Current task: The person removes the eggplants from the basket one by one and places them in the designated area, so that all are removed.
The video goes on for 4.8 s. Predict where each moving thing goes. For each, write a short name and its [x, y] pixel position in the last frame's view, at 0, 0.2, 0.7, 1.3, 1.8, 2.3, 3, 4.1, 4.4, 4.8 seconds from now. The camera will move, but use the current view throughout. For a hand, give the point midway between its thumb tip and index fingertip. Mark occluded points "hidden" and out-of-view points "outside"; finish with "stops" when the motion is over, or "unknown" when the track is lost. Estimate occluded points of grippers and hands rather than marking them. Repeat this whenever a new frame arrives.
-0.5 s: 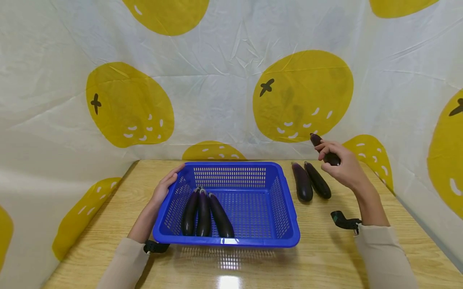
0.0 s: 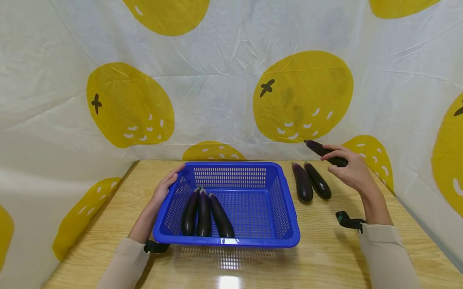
slender dark purple eggplant: [326, 153] [332, 154] [334, 166] [329, 171] [330, 174] [329, 178] stops
right hand: [331, 163] [335, 162] [338, 168] [336, 178] [335, 180] [335, 181] [337, 176] [323, 157] [308, 158] [286, 168]

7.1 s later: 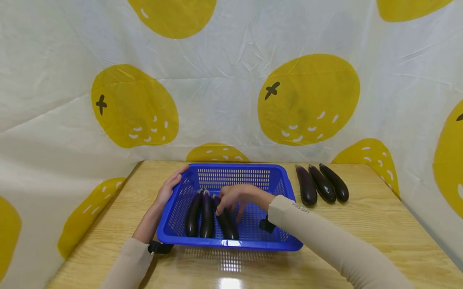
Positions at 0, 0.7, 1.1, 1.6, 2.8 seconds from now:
long dark purple eggplant: [226, 218] [226, 217] [224, 211] [224, 200] [253, 178]
right hand: [222, 213] [224, 212] [222, 200] [222, 188] [256, 162]

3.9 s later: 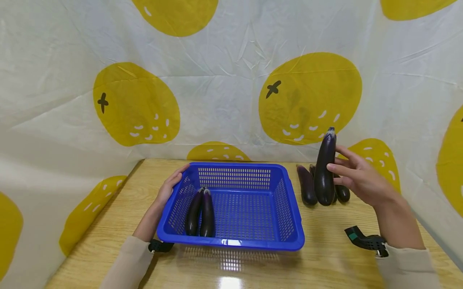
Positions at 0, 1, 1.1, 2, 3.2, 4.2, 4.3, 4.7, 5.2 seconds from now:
long dark purple eggplant: [325, 167] [359, 164] [362, 166] [363, 176] [358, 177] [350, 183] stops
right hand: [334, 155] [367, 156] [369, 158] [371, 171] [371, 179] [361, 183] stops

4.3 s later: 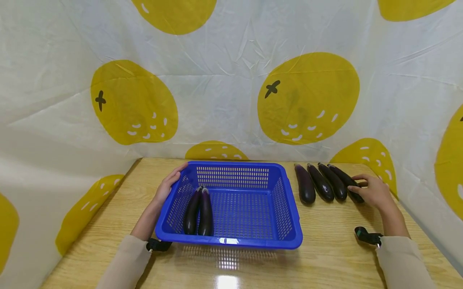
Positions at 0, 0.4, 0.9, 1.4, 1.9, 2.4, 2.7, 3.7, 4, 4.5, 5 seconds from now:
right hand: [358, 182] [358, 183] [359, 182] [359, 183] [358, 184] [358, 184] [358, 185] [359, 183] [359, 174] [346, 161] [323, 161]

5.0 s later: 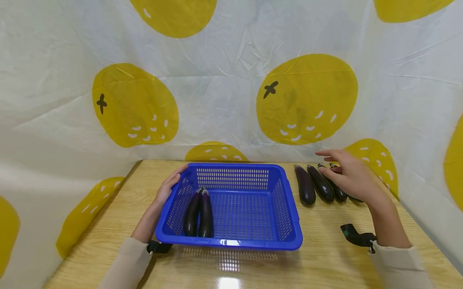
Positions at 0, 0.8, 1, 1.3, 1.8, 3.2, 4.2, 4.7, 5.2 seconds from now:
purple eggplant with pale stem end: [206, 214] [206, 214] [206, 214] [206, 214] [206, 214] [206, 214] [202, 199] [199, 194] [200, 187]
right hand: [322, 161] [246, 164] [235, 165] [222, 176] [210, 194] [204, 211] [202, 197] [200, 192] [201, 186]

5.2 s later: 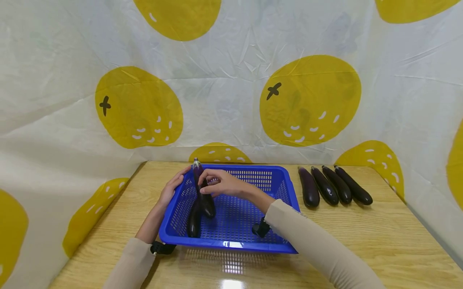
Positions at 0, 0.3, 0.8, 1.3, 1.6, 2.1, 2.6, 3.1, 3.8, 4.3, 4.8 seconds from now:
purple eggplant with pale stem end: [203, 189] [205, 185] [209, 172] [219, 166] [231, 164] [257, 163] [284, 163] [300, 163] [325, 162] [342, 160] [351, 160]
right hand: [204, 189] [205, 187] [211, 174] [221, 167] [234, 166] [261, 165] [290, 166] [308, 166] [332, 162] [351, 160] [361, 160]

